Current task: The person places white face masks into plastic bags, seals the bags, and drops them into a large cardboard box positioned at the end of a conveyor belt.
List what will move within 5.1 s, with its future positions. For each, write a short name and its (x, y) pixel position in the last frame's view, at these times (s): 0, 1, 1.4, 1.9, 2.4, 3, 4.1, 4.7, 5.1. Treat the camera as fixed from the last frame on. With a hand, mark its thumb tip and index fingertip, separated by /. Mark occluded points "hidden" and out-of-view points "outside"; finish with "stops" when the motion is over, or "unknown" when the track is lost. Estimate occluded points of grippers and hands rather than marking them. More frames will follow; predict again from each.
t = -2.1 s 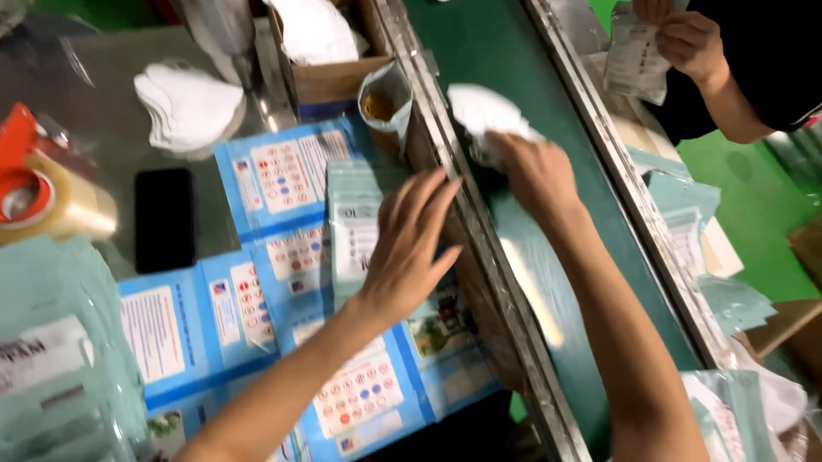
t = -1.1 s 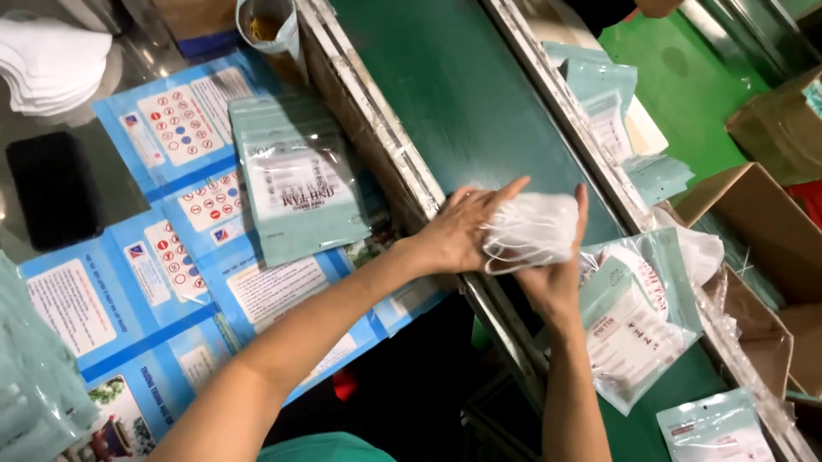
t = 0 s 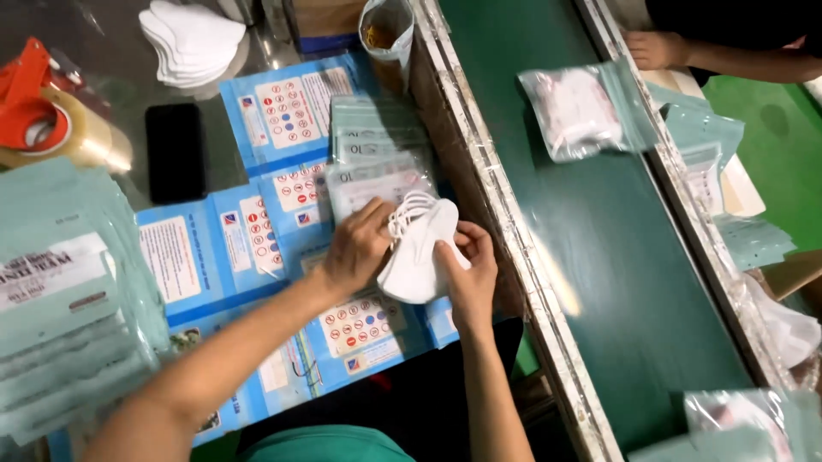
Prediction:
stack of white face masks: (419, 246) (430, 238) (410, 258) (470, 284) (439, 325) (708, 360) hidden hidden hidden
teal plastic zip bag: (375, 193) (404, 175) (409, 257) (473, 284) (436, 312) (681, 349) outside hidden hidden
left hand: (396, 237)/(400, 226) (419, 238)/(422, 228) (459, 350)/(464, 339) (445, 292)/(452, 276) (429, 279)/(428, 274) (490, 294)/(493, 247) (477, 319)/(508, 280) (479, 322)/(505, 291) (482, 313)/(505, 284)
right hand: (439, 247)/(444, 234) (453, 275)/(450, 262) (483, 283)/(481, 266) (508, 299)/(521, 279) (502, 300)/(502, 298) (661, 376)/(698, 380) outside outside outside

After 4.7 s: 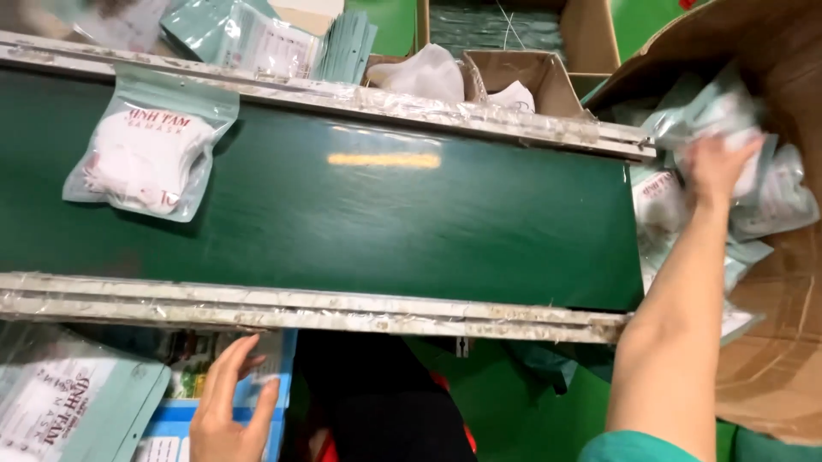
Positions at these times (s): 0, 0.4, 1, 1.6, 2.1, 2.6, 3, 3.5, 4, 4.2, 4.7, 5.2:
stack of white face masks: hidden hidden outside outside outside (186, 305) (194, 295) (201, 288) (187, 320) (209, 300) (227, 271) outside
teal plastic zip bag: (64, 398) (64, 398) (64, 398) (64, 398) (64, 398) (64, 398) (64, 398) (64, 398) (64, 398) (64, 398) (53, 421) outside
left hand: (274, 377)/(255, 336) (273, 363)/(253, 326) (252, 392)/(226, 355) outside (65, 342)/outside (278, 317)/(164, 244) (283, 320)/(172, 243) (275, 290)/(222, 237) (278, 288)/(173, 241) (274, 302)/(161, 258) outside/(99, 457) outside
right hand: (704, 143)/(747, 133) (669, 217)/(684, 184) (581, 136)/(574, 123) outside (155, 311)/(49, 301) (273, 286)/(224, 249) (262, 300)/(271, 163) (250, 312)/(254, 171) (240, 338)/(242, 198) (287, 260)/(273, 228) (284, 253)/(283, 231) (132, 422)/(129, 391)

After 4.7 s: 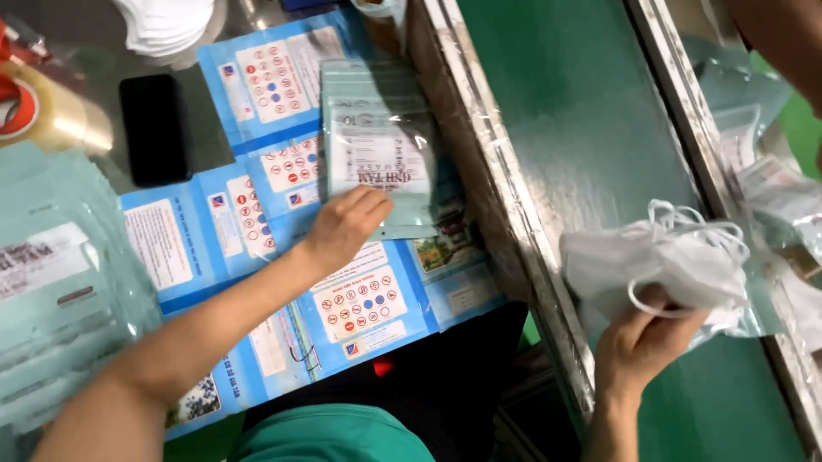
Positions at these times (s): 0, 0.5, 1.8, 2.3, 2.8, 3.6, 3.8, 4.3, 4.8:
stack of white face masks: (658, 263) (414, 232) (458, 216) (494, 278) (506, 306) hidden hidden hidden hidden
teal plastic zip bag: (379, 160) (371, 162) (441, 212) (491, 269) (501, 297) (682, 453) outside outside outside
stack of white face masks: hidden hidden hidden hidden hidden hidden outside (680, 310) (665, 315)
left hand: (375, 220)/(385, 210) (384, 226)/(383, 220) (460, 354)/(460, 345) (426, 238)/(429, 236) (469, 264)/(464, 268) unknown
right hand: (652, 284)/(665, 273) (439, 228)/(450, 210) (491, 268)/(486, 261) (559, 284)/(597, 268) (537, 285)/(536, 282) (625, 351)/(660, 334) (635, 340)/(676, 311) (652, 329)/(733, 298) (628, 324)/(805, 301)

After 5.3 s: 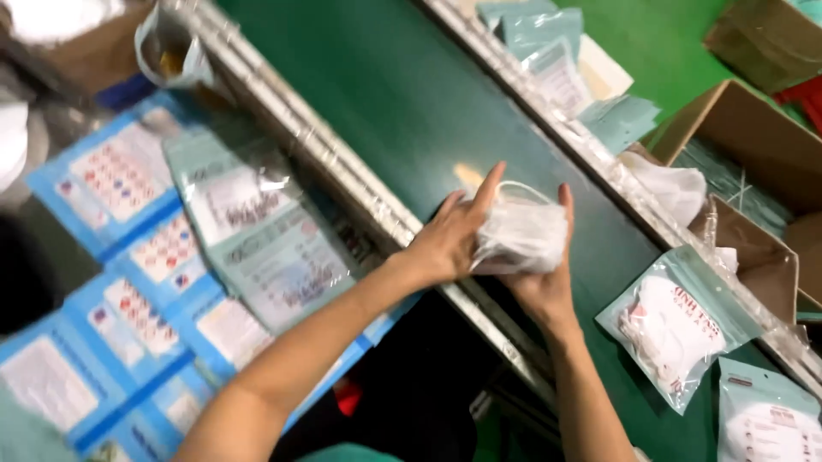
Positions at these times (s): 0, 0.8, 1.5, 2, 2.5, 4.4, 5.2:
stack of white face masks: (520, 234) (478, 267) (351, 327) (328, 291) (327, 222) hidden hidden
teal plastic zip bag: (285, 267) (276, 279) (258, 267) (257, 244) (287, 224) (580, 296) (580, 296)
stack of white face masks: hidden hidden hidden hidden hidden outside (444, 210)
left hand: (492, 254)/(485, 161) (324, 329)/(328, 308) (320, 290)/(315, 288) (317, 298)/(306, 267) (385, 340)/(384, 326) (321, 52)/outside (469, 246)/(479, 223)
right hand: (485, 260)/(571, 187) (485, 266)/(489, 250) (365, 302)/(369, 294) (353, 280)/(366, 251) (385, 273)/(374, 268) unknown

